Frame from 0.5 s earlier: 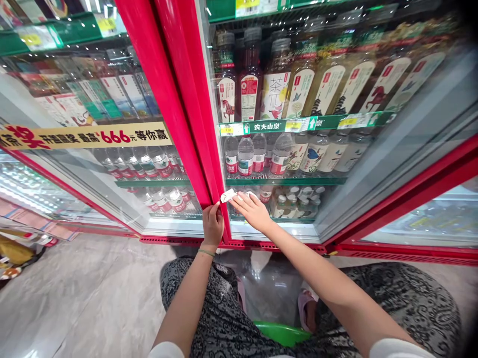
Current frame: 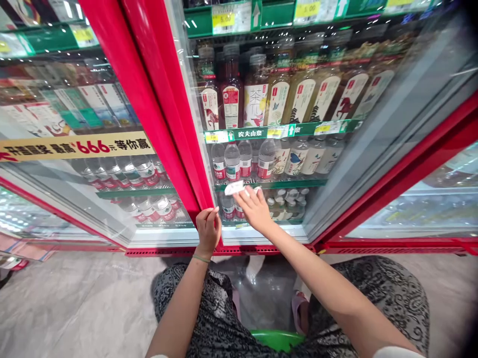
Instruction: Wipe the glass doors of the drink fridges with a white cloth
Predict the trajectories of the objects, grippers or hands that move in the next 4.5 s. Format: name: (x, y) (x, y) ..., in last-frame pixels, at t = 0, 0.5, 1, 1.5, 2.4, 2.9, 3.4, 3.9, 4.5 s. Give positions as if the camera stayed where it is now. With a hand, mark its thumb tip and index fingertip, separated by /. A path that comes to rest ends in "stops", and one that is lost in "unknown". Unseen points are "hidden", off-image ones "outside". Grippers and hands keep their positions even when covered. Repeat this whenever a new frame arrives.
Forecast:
white cloth: (235, 188) (257, 199) (275, 199) (287, 203) (313, 197) (331, 195) (360, 184) (350, 196) (313, 208)
left hand: (216, 216)/(217, 208) (237, 215)/(243, 205) (258, 208)/(261, 192) (267, 208)/(265, 194) (267, 209)/(256, 192) (267, 210)/(255, 194) stops
right hand: (246, 207)/(233, 198) (269, 211)/(256, 203) (285, 213)/(273, 205) (296, 210)/(287, 205) (310, 208)/(309, 197) (320, 209)/(322, 194) (355, 196)/(353, 188) (338, 205)/(333, 196) (319, 212)/(314, 209)

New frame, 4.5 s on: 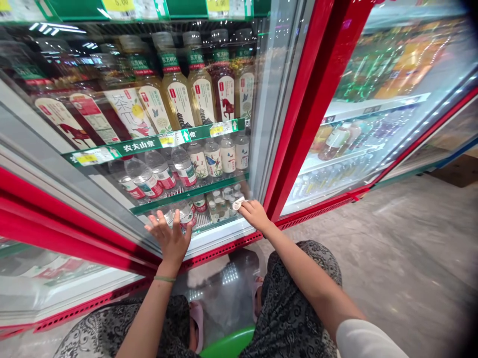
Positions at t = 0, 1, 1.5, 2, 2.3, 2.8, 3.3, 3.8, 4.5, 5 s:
white cloth: (239, 204) (251, 210) (225, 211) (201, 214) (196, 211) (171, 234) (162, 239) (135, 243) (139, 243) (143, 229)
left hand: (189, 224)/(177, 211) (222, 230)/(230, 219) (203, 235)/(209, 223) (167, 243)/(175, 232) (159, 247)/(168, 235) (155, 244)/(158, 231) (133, 252)/(136, 241) (99, 264)/(104, 254) (93, 270)/(100, 259) (104, 264)/(110, 253)
right hand: (244, 206)/(240, 204) (251, 214)/(247, 212) (229, 217)/(224, 215) (205, 224)/(200, 223) (201, 225)/(191, 221) (181, 238)/(175, 239) (170, 242)/(163, 240) (141, 250)/(136, 250) (145, 249)/(144, 248) (149, 238)/(142, 234)

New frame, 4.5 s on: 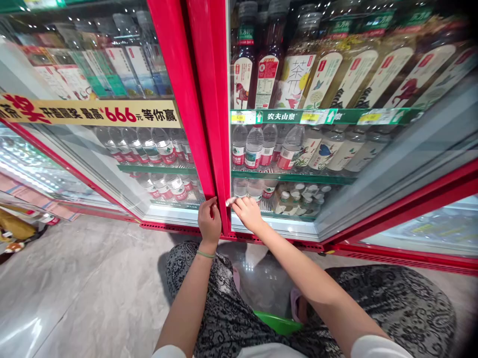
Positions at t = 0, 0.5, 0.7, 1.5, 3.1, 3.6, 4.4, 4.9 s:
white cloth: (231, 201) (243, 191) (244, 215) (248, 217) (271, 205) (292, 207) (305, 204) (318, 208)
left hand: (214, 206)/(217, 200) (220, 205)/(223, 198) (224, 205)/(226, 200) (226, 206)/(229, 200) (244, 215)/(251, 207) (259, 209)/(267, 201) (282, 206)/(290, 197) (291, 211)/(296, 200)
right hand: (235, 208)/(232, 206) (246, 201)/(241, 194) (249, 219)/(243, 216) (252, 217)/(246, 217) (280, 209)/(274, 209) (302, 213)/(295, 212) (324, 207)/(319, 203) (334, 210)/(333, 207)

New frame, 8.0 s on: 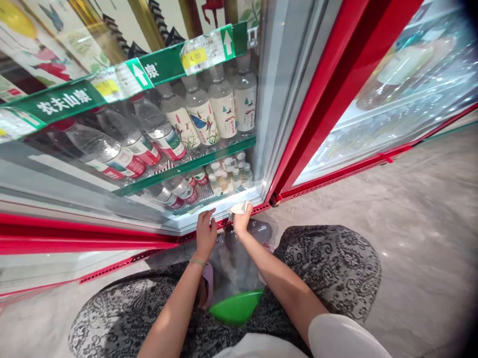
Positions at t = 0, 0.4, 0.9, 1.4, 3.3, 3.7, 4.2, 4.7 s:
white cloth: hidden (217, 217) (207, 215) (178, 228) hidden (239, 208) (216, 217) (223, 212)
left hand: (213, 220)/(215, 210) (206, 222)/(210, 213) (164, 229)/(170, 225) (146, 241)/(152, 235) (169, 229)/(176, 222) (176, 229)/(183, 222) stops

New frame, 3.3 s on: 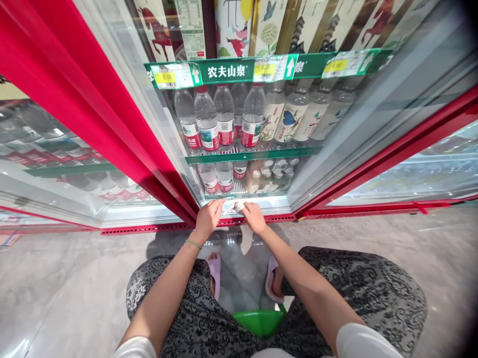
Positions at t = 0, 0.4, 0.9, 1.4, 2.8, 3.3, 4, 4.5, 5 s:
white cloth: hidden (277, 209) (252, 210) (261, 208) (269, 201) (308, 196) (309, 189) (311, 176) (324, 179)
left hand: (221, 205)/(225, 201) (226, 208)/(230, 204) (225, 207)/(230, 204) (225, 206)/(227, 204) (216, 207)/(221, 202) (218, 206)/(223, 201) (243, 209)/(245, 205) (252, 212)/(254, 208) (273, 190)/(281, 182)

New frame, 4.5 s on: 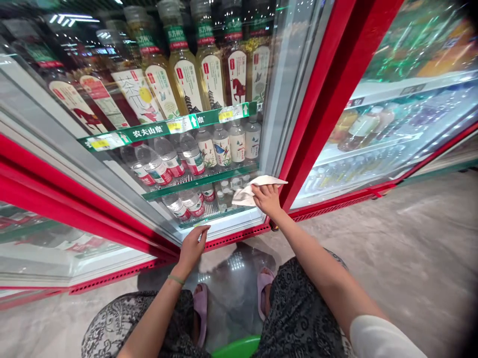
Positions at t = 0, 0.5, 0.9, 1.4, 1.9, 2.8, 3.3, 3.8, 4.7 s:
white cloth: (255, 189) (265, 189) (255, 189) (233, 191) (228, 181) (188, 198) (168, 207) (168, 218) (182, 214)
left hand: (206, 232)/(210, 228) (208, 210)/(214, 202) (205, 198)/(206, 181) (174, 203)/(168, 184) (128, 210)/(126, 190) (113, 196)/(120, 179) stops
right hand: (251, 199)/(247, 191) (253, 195)/(257, 186) (247, 194)/(251, 183) (234, 199)/(227, 190) (218, 197)/(210, 185) (179, 212)/(168, 209) (163, 223)/(149, 222) (171, 229)/(156, 228) (185, 223)/(167, 223)

